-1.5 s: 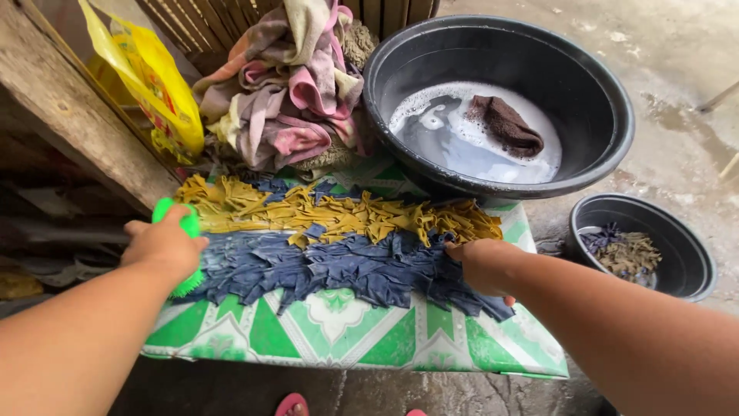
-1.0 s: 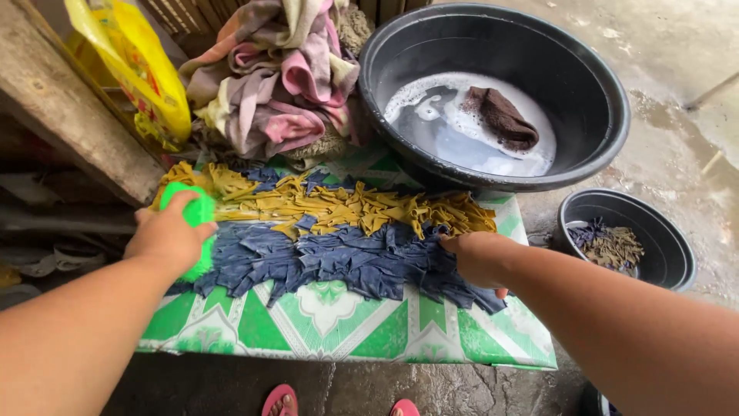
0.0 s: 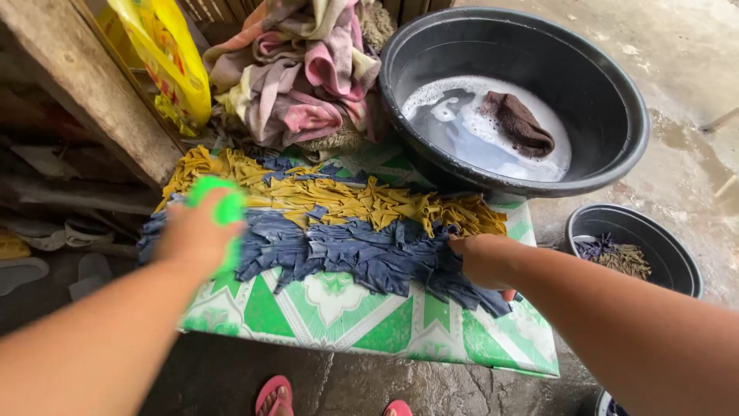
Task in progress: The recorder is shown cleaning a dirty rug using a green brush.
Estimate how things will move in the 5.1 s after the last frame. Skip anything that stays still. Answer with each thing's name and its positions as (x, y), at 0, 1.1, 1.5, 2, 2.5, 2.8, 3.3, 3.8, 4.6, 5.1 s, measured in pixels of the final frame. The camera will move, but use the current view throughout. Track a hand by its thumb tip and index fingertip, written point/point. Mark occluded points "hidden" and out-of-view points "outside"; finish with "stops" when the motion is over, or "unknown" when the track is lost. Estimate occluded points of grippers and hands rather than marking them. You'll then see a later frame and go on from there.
green scrub brush: (219, 220) (245, 206) (366, 226) (377, 223) (372, 222) (203, 216) (199, 212) (218, 207) (364, 204) (299, 197)
blue and yellow rag rug: (333, 231) (337, 227) (323, 230) (319, 233) (318, 229) (344, 235) (350, 228) (339, 227) (323, 226) (328, 226)
left hand: (243, 228)/(224, 190) (263, 212)/(255, 179) (376, 256)/(377, 218) (389, 253)/(391, 215) (368, 252)/(370, 213) (229, 219)/(213, 190) (220, 212)/(205, 180) (241, 210)/(225, 179) (379, 242)/(373, 204) (318, 221)/(306, 184)

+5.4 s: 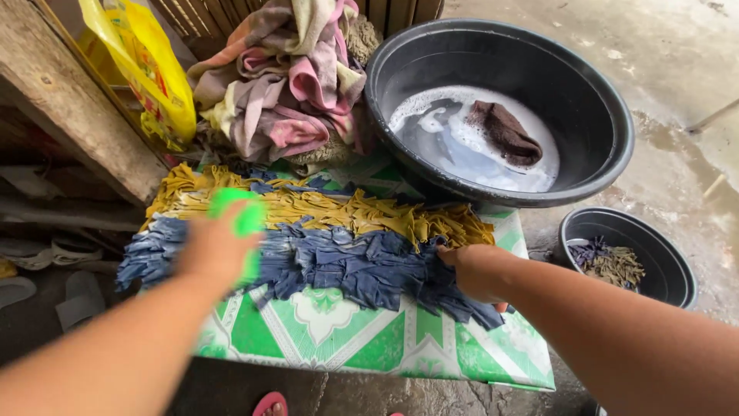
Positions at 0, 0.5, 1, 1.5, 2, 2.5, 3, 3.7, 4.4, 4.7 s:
green scrub brush: (238, 231) (264, 226) (346, 216) (313, 211) (239, 229) (216, 231) (239, 243) (204, 223) (385, 228) (372, 234)
blue and yellow rag rug: (318, 240) (314, 243) (327, 228) (327, 228) (327, 228) (332, 242) (323, 247) (326, 252) (332, 261) (332, 261)
left hand: (263, 239)/(245, 203) (283, 241)/(273, 203) (358, 214)/(325, 150) (321, 200)/(291, 168) (253, 226)/(234, 181) (241, 239)/(230, 203) (256, 264)/(250, 223) (226, 230)/(216, 194) (396, 221)/(399, 190) (378, 142)/(380, 137)
right hand: (472, 294)/(450, 302) (452, 286)/(427, 277) (488, 140)/(474, 143) (467, 145)/(454, 158) (362, 204)/(348, 200) (430, 294)/(410, 229) (424, 302)/(404, 236) (425, 307)/(405, 242) (440, 177)/(443, 185) (429, 153)/(443, 162)

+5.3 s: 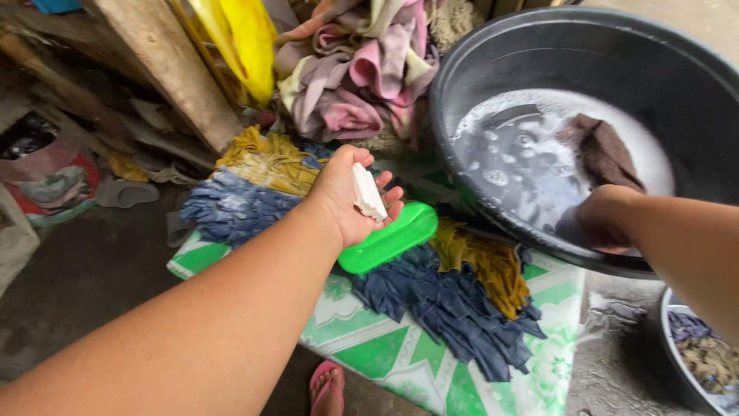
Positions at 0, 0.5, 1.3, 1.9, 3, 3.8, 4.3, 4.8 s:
green scrub brush: (389, 239) (389, 239) (361, 270) (411, 264) (330, 223) (260, 185) (240, 184) (216, 175)
blue and yellow rag rug: (364, 248) (364, 248) (364, 248) (364, 248) (344, 236) (350, 241) stops
white soap bar: (368, 192) (349, 205) (327, 210) (431, 122) (455, 185) (455, 185) hidden hidden
left hand: (369, 156)/(376, 165) (346, 167)/(362, 169) (327, 239)/(349, 220) (455, 101)/(441, 120) (335, 256)/(361, 215) (287, 207)/(290, 168) (272, 210)/(271, 169) (250, 190)/(255, 155)
right hand: (563, 227)/(564, 230) (356, 169)/(340, 164) (392, 280)/(365, 241) (424, 278)/(437, 248) (467, 313)/(464, 294) (481, 316)/(476, 295) (424, 276)/(449, 275) (411, 291)/(428, 227)

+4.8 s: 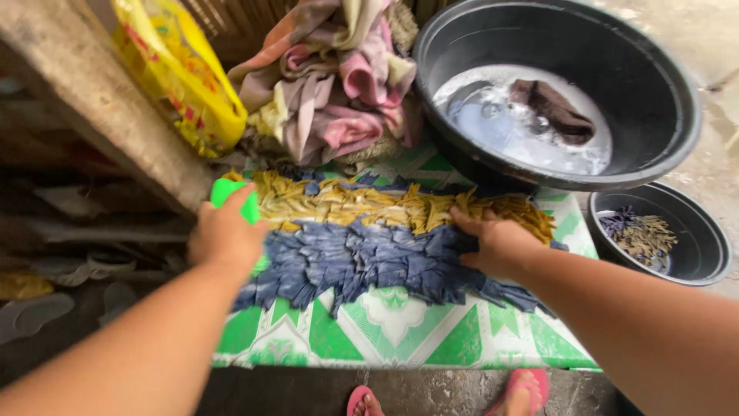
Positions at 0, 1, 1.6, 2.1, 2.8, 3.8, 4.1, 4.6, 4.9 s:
green scrub brush: (239, 220) (210, 216) (271, 204) (277, 202) (397, 218) (384, 232) (235, 227) (410, 232) (395, 226)
blue and yellow rag rug: (375, 239) (371, 242) (370, 243) (372, 242) (355, 247) (360, 239) (366, 230) (366, 230) (374, 227)
left hand: (272, 225)/(263, 188) (237, 214)/(223, 183) (297, 233)/(292, 191) (301, 230)/(298, 185) (392, 250)/(418, 224) (370, 267)/(383, 226) (253, 217)/(204, 189) (366, 255)/(366, 229) (303, 276)/(333, 233)
right hand: (463, 261)/(454, 200) (462, 263)/(449, 207) (460, 261)/(448, 207) (459, 257)/(448, 209) (458, 258)/(447, 210) (454, 256)/(443, 206) (445, 234)/(448, 205) (397, 209)/(392, 230) (373, 224)/(389, 168)

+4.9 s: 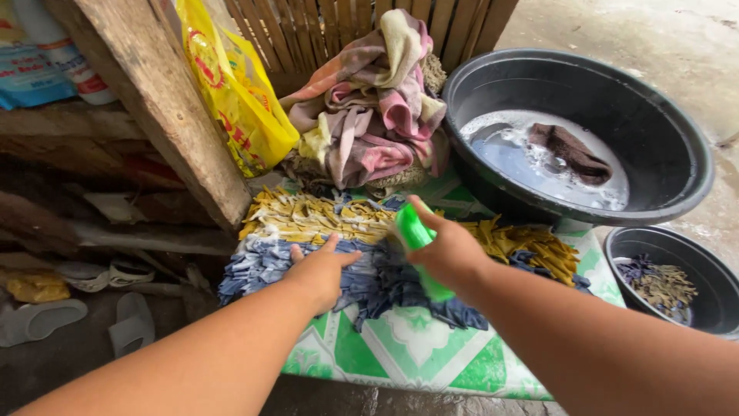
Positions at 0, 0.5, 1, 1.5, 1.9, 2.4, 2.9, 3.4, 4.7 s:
green scrub brush: (423, 250) (516, 255) (531, 268) (578, 280) (505, 262) (500, 270) (511, 259) (478, 283) (478, 254)
blue and yellow rag rug: (393, 257) (388, 261) (389, 262) (395, 264) (395, 263) (400, 263) (395, 262) (400, 274) (390, 290)
left hand: (333, 296)/(361, 257) (320, 299)/(351, 263) (317, 287)/(352, 263) (313, 291)/(351, 263) (317, 300)/(351, 262) (331, 294)/(354, 264) (384, 306)/(379, 287) (400, 297)/(397, 290) (300, 330)/(304, 313)
right hand: (404, 246)/(417, 198) (496, 264)/(498, 225) (508, 272)/(517, 231) (548, 280)/(555, 243) (496, 283)/(483, 243) (489, 291)/(478, 249) (488, 280)/(473, 274) (434, 352)/(425, 281) (451, 304)/(449, 296)

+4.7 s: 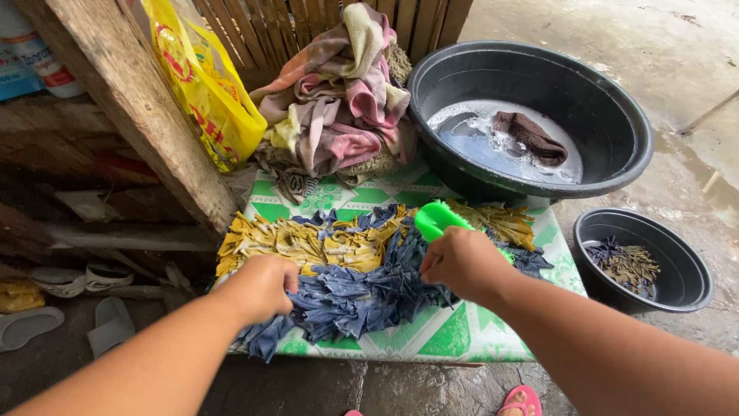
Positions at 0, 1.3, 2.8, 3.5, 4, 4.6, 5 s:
green scrub brush: (453, 231) (450, 219) (311, 221) (405, 258) (390, 258) (419, 250) (304, 226)
blue and yellow rag rug: (372, 268) (372, 249) (380, 253) (369, 267) (366, 269) (348, 251) (375, 254)
left hand: (287, 309)/(290, 293) (291, 256)/(281, 244) (256, 213)/(254, 214) (253, 215)/(254, 216) (251, 217)/(254, 217) (286, 172)/(291, 188) (281, 219)/(272, 212)
right hand: (428, 278)/(426, 271) (458, 261)/(417, 244) (290, 237)/(293, 201) (383, 258)/(388, 233) (369, 258)/(372, 232) (401, 248)/(406, 217) (285, 239)/(285, 201)

